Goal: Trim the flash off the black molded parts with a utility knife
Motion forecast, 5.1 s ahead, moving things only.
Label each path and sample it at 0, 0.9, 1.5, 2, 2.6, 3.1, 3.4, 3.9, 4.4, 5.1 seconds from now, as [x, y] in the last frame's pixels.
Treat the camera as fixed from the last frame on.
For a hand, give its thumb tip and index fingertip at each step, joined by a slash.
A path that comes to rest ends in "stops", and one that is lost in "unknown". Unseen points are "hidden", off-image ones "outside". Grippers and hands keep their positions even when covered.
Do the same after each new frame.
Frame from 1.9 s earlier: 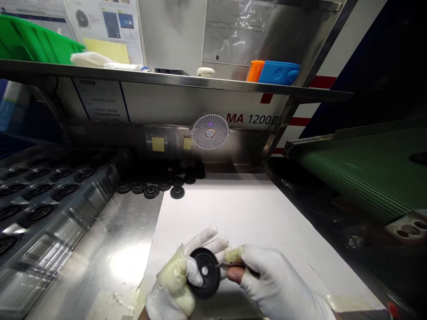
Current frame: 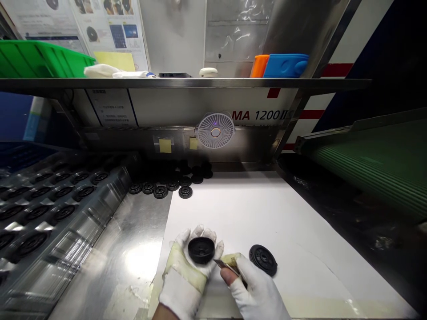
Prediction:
black round molded part: [201, 250] [190, 248] [155, 245] [134, 243] stops
black round molded part: [263, 260] [262, 259] [270, 241] [211, 253] [200, 253] [196, 249] stops
utility knife: [228, 268] [269, 257] [274, 242] [245, 237] [216, 252] [209, 258] [203, 257] [207, 253] stops
left hand: [194, 231]/[197, 228] [179, 228]/[186, 219] [161, 230]/[162, 217] [199, 228]/[209, 227] [195, 226]/[196, 224] [191, 225]/[190, 223] [184, 225]/[184, 220] [189, 223]/[188, 222] [189, 229]/[190, 219] [190, 225]/[190, 220]
right hand: [224, 266]/[223, 270] [263, 264]/[259, 240] [265, 239]/[262, 242] [238, 239]/[232, 231] [219, 255]/[218, 263] [213, 260]/[212, 271] [207, 260]/[206, 272] [211, 257]/[210, 268] [210, 259]/[207, 268] [210, 262]/[207, 269]

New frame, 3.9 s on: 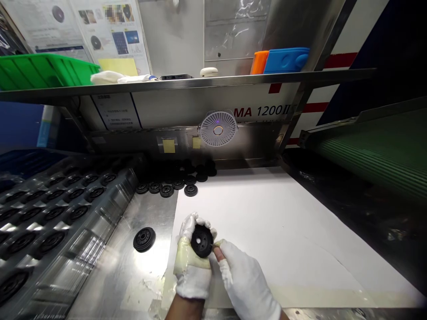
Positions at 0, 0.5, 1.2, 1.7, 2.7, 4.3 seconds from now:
utility knife: [216, 246] [214, 249] [215, 249] [215, 250] [215, 249] [215, 256]
right hand: [219, 250]/[219, 261] [219, 252]/[216, 261] [219, 254]/[216, 262] [218, 256]/[217, 263] [219, 255]/[216, 263] [220, 261]/[218, 271]

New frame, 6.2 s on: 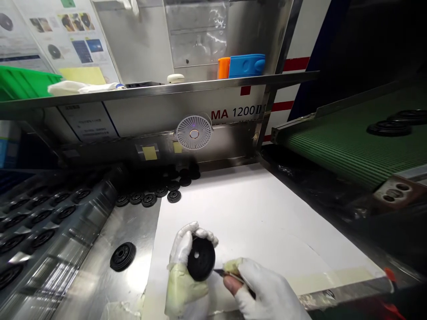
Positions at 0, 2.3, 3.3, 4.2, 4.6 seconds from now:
black round molded part: [200, 258] [193, 257] [206, 252] [196, 260] [182, 258]
utility knife: [234, 278] [209, 266] [236, 227] [212, 245] [235, 226]
left hand: [190, 231]/[194, 226] [197, 247]/[192, 241] [184, 237]/[198, 233] [187, 239]/[193, 233] [175, 239]/[183, 232]
right hand: [233, 280]/[231, 287] [212, 263]/[209, 266] [229, 229]/[224, 224] [202, 247]/[204, 255] [229, 230]/[231, 223]

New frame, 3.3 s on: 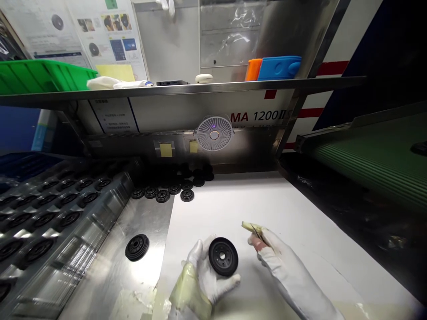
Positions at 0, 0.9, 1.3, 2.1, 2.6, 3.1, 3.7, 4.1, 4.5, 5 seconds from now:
black round molded part: [223, 257] [213, 263] [199, 258] [200, 268] [200, 269] [199, 269] [200, 270] [203, 270] [201, 271] [199, 270]
utility knife: [259, 236] [231, 250] [256, 234] [261, 258] [266, 281] [260, 281] [258, 277] [261, 278] [257, 275] [252, 272]
left hand: [201, 238]/[214, 236] [204, 240]/[208, 234] [193, 238]/[200, 232] [196, 236]/[201, 241] [195, 239]/[200, 244] [210, 259]/[203, 242] [213, 266]/[207, 250] [217, 276]/[210, 247] [214, 274]/[207, 247] [212, 271]/[206, 249]
right hand: [252, 237]/[244, 230] [220, 251]/[222, 259] [251, 238]/[250, 230] unknown

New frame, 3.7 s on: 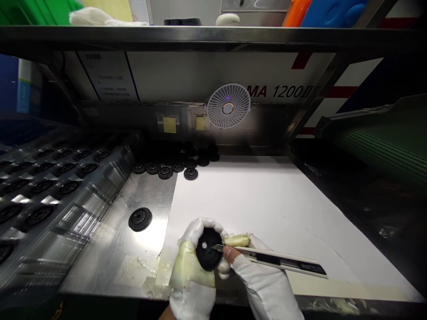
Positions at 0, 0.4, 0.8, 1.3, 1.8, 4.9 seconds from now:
utility knife: [274, 260] [275, 260] [271, 257] [267, 254] [266, 253] hidden
right hand: [227, 243]/[226, 249] [229, 243]/[228, 247] [226, 242]/[226, 247] [224, 241]/[226, 247] [224, 240]/[225, 247] outside

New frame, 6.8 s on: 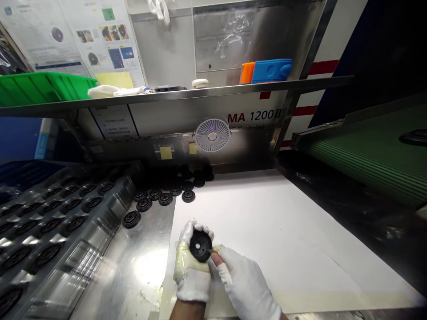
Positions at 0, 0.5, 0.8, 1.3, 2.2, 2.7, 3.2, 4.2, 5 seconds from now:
utility knife: [213, 252] [214, 248] [207, 256] [208, 256] [214, 251] [213, 254] [212, 255] [210, 260] [205, 267]
left hand: [197, 224]/[194, 227] [196, 223]/[193, 225] [194, 226]/[190, 219] [191, 223]/[189, 221] [194, 228]/[196, 219] [196, 226]/[196, 218] [195, 228]/[195, 219] [194, 232]/[195, 223] [191, 231]/[191, 226]
right hand: [215, 254]/[214, 265] [216, 253]/[215, 264] [210, 259]/[211, 273] [211, 257]/[211, 268] [217, 257]/[215, 265] [217, 258]/[214, 266] [216, 259]/[215, 269] [214, 265]/[214, 276] [211, 269]/[210, 279]

